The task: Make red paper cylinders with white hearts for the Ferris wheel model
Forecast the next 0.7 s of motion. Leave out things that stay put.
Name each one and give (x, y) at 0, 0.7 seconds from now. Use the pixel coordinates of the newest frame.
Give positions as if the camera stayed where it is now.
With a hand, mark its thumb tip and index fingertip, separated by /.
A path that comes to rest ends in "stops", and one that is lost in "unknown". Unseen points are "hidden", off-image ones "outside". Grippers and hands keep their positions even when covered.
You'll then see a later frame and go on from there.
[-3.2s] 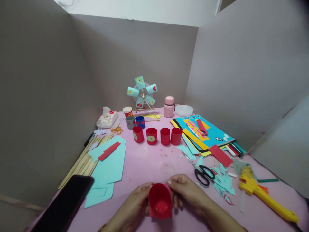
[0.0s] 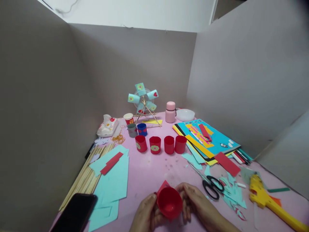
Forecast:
red paper cylinder with base: (169, 201) (171, 208)
right hand: (182, 182)/(175, 195) (183, 181)/(173, 187)

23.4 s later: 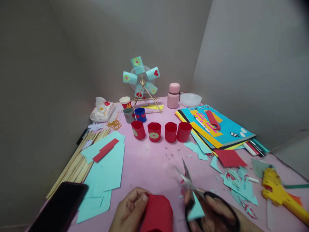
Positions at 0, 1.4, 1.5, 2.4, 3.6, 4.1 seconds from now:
red paper cylinder with base: (157, 215) (145, 183) stops
black-handled scissors: (199, 195) (206, 218) (206, 216) (238, 200) (235, 201) outside
small teal paper scrap: (196, 209) (195, 226) (200, 225) (205, 199) stops
red paper trimming: (184, 190) (176, 204) (175, 206) hidden (209, 210) hidden
right hand: (204, 200)/(192, 218) (229, 230)/(187, 230) (228, 220)/(190, 229) (219, 198)/(210, 169) (247, 186)/(227, 225) outside

